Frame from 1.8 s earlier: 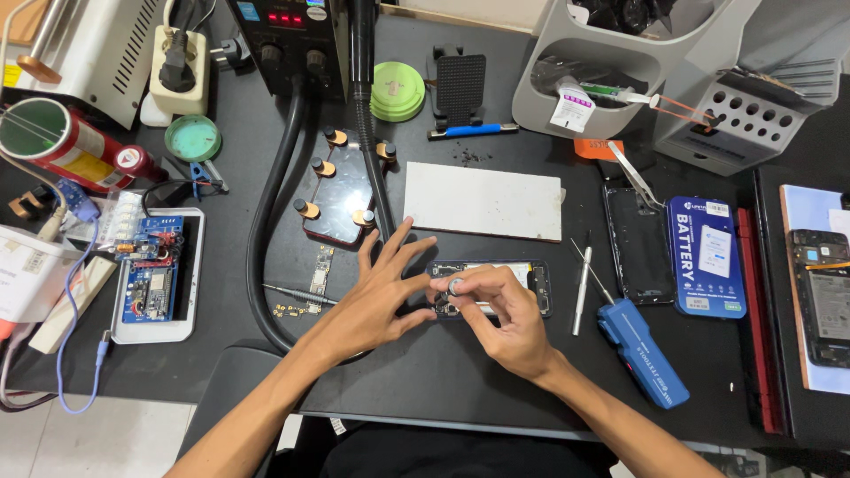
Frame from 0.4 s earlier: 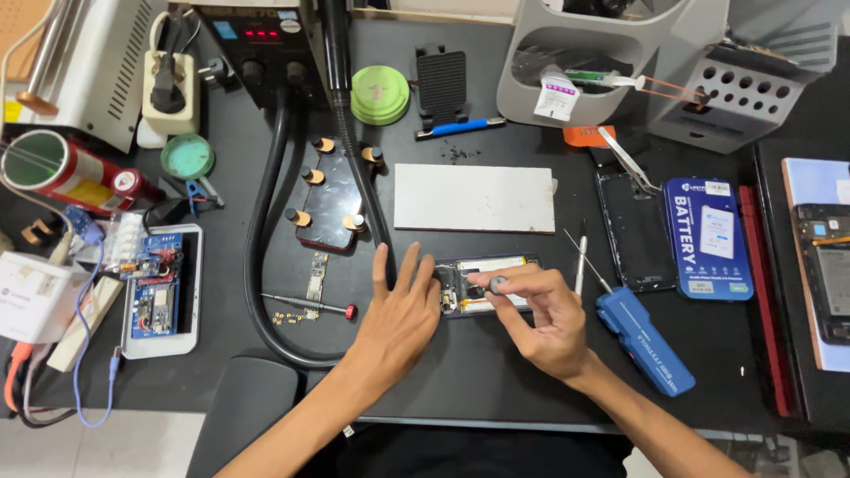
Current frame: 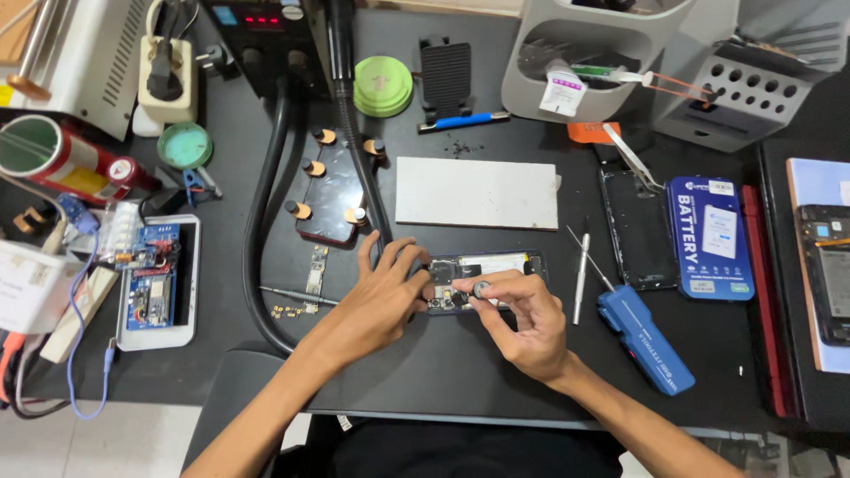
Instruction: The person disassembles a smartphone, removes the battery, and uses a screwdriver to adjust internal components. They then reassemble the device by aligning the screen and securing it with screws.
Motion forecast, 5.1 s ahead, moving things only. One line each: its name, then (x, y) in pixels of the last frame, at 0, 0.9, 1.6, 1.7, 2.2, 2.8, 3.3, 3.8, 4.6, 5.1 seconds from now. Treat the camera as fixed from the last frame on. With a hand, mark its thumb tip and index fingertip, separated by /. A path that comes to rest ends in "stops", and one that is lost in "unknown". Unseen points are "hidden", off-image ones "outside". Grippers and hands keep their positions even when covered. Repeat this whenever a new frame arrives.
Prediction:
black precision screwdriver with silver cap: (467, 295) (441, 311) (430, 311) (432, 316) (431, 315) (433, 320) (440, 306) (504, 289) (640, 298) (640, 304)
right hand: (478, 305)/(489, 292) (449, 321)/(461, 315) (432, 330)/(436, 321) (431, 334)/(439, 324) (431, 337)/(439, 327) (431, 336)/(440, 325) (449, 311)/(456, 305) (519, 303)/(533, 294) (655, 311)/(688, 303) (653, 315)/(684, 307)

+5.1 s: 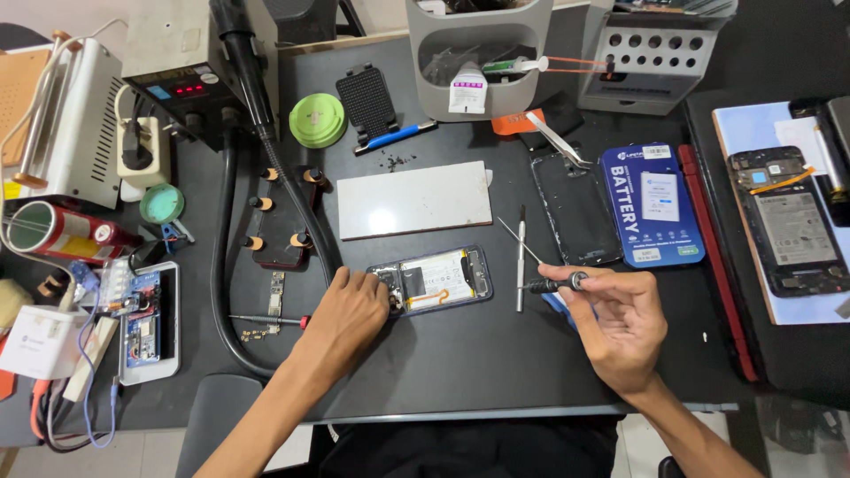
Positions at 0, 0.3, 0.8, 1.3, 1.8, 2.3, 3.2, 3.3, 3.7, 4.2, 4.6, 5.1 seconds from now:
black precision screwdriver with silver cap: (552, 284) (553, 289) (552, 287) (521, 294) (382, 294) stops
left hand: (365, 310)/(367, 301) (371, 304)/(369, 297) (370, 305)/(373, 295) (364, 319)/(358, 305) (372, 332)/(356, 290) (369, 329)/(355, 289) (369, 328)/(357, 290) (370, 327)/(357, 291) (370, 328)/(357, 294) (372, 328)/(356, 297) (375, 329)/(356, 303) (372, 321)/(360, 299)
right hand: (570, 294)/(592, 281) (569, 298)/(591, 285) (571, 296)/(591, 284) (535, 302)/(552, 287) (396, 300)/(397, 285) stops

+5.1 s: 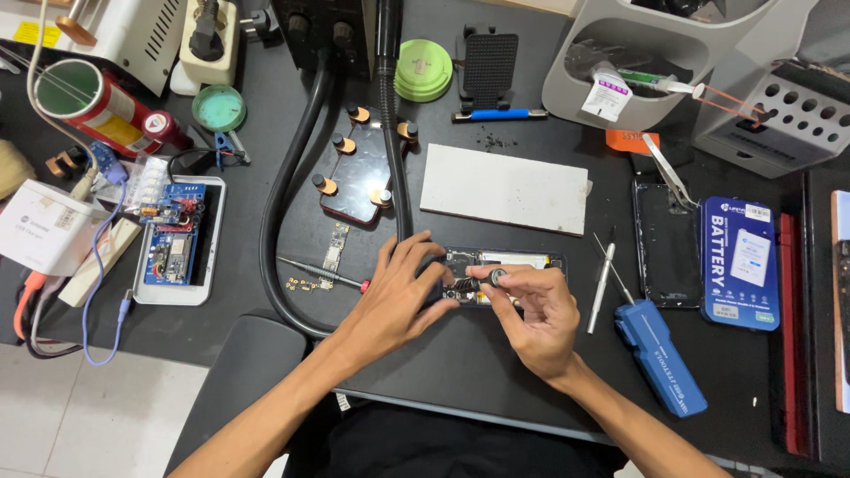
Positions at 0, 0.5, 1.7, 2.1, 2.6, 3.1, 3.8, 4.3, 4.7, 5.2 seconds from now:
black precision screwdriver with silver cap: (477, 283) (641, 291) (687, 283) (505, 244) (499, 245) (486, 245) stops
left hand: (453, 307)/(446, 281) (501, 284)/(488, 275) (488, 305)/(476, 234) (459, 324)/(451, 243) (459, 326)/(452, 242) (466, 328)/(456, 247) (467, 279)/(456, 247) (460, 276)/(459, 250) (460, 277)/(463, 257) (457, 281)/(466, 255)
right hand: (491, 291)/(505, 279) (662, 304)/(703, 300) (711, 287)/(752, 285) (516, 253)/(530, 240) (492, 252)/(512, 241) (475, 260)/(493, 241) (472, 257)/(489, 244) (475, 262)/(490, 247) (485, 256)/(494, 242) (488, 252)/(495, 239)

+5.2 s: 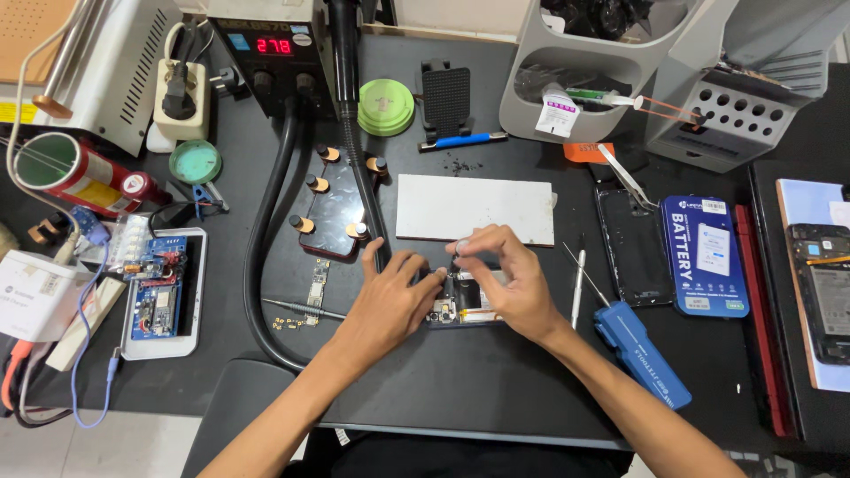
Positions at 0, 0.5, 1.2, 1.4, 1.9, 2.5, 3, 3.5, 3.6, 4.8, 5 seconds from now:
black precision screwdriver with silver cap: (453, 258) (459, 259) (463, 259) (461, 265) (653, 270) (764, 290) (611, 301) (564, 285) (563, 286) (558, 285) (553, 286)
left hand: (437, 295)/(442, 270) (442, 294)/(441, 273) (442, 294)/(441, 272) (447, 290)/(445, 274) (512, 279)/(510, 271) (626, 241)/(640, 221) (522, 335)/(513, 263) (488, 337)/(498, 284) stops
right hand: (461, 264)/(465, 251) (471, 262)/(473, 252) (475, 262)/(478, 252) (475, 268)/(478, 257) (676, 280)/(704, 268) (785, 299)/(826, 296) (620, 309)/(649, 297) (572, 292)/(589, 282) (570, 292)/(587, 283) (550, 298)/(570, 287) (555, 293)/(567, 287)

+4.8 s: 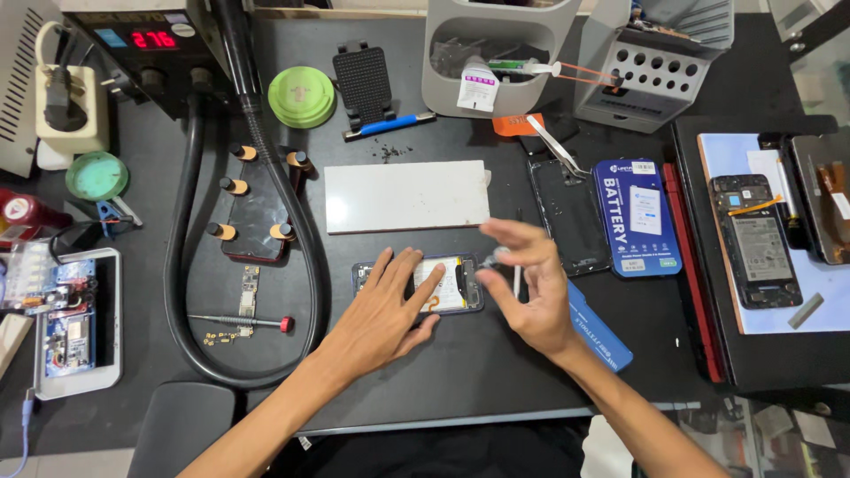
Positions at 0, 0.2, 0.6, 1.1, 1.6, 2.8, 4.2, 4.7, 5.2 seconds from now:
black precision screwdriver with silver cap: (494, 259) (489, 261) (490, 264) (495, 265) (499, 263) (659, 219) (503, 271) stops
left hand: (434, 321)/(440, 264) (433, 322)/(439, 265) (434, 324)/(441, 268) (436, 326)/(446, 269) (445, 308)/(442, 266) (541, 202)/(553, 187) (452, 323)/(454, 273) (450, 324)/(457, 278) (453, 324)/(458, 279)
right hand: (489, 273)/(505, 260) (493, 268)/(502, 260) (488, 277)/(500, 266) (490, 277)/(508, 266) (503, 266)/(514, 253) (669, 228)/(702, 221) (511, 279)/(526, 266) (505, 286)/(520, 275) (512, 282)/(526, 273)

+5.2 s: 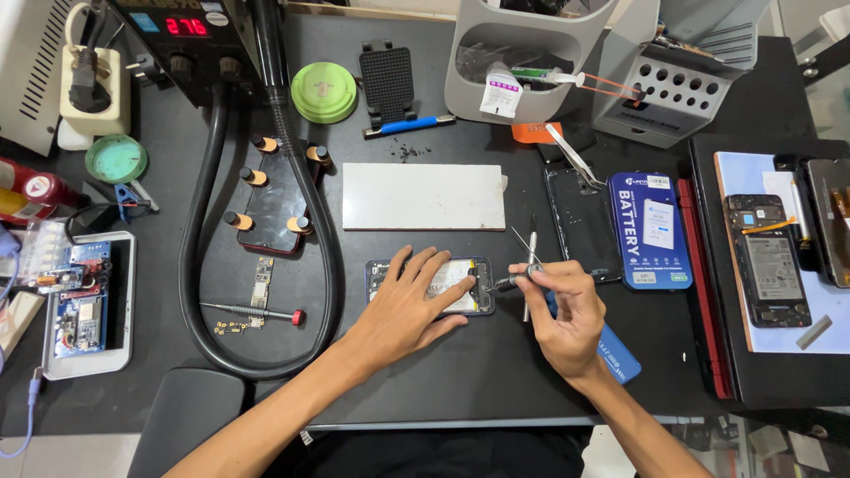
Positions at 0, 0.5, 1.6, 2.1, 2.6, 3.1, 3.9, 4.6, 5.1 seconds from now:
black precision screwdriver with silver cap: (517, 278) (516, 279) (500, 284) (509, 281) (504, 283) (529, 273) (618, 245) (625, 238) (645, 227)
right hand: (523, 285)/(539, 276) (522, 287)/(538, 279) (497, 292)/(514, 284) (502, 290)/(523, 280) (499, 294)/(516, 277) (534, 279)/(548, 267) (624, 253)/(656, 243) (637, 243)/(670, 235) (658, 229)/(689, 225)

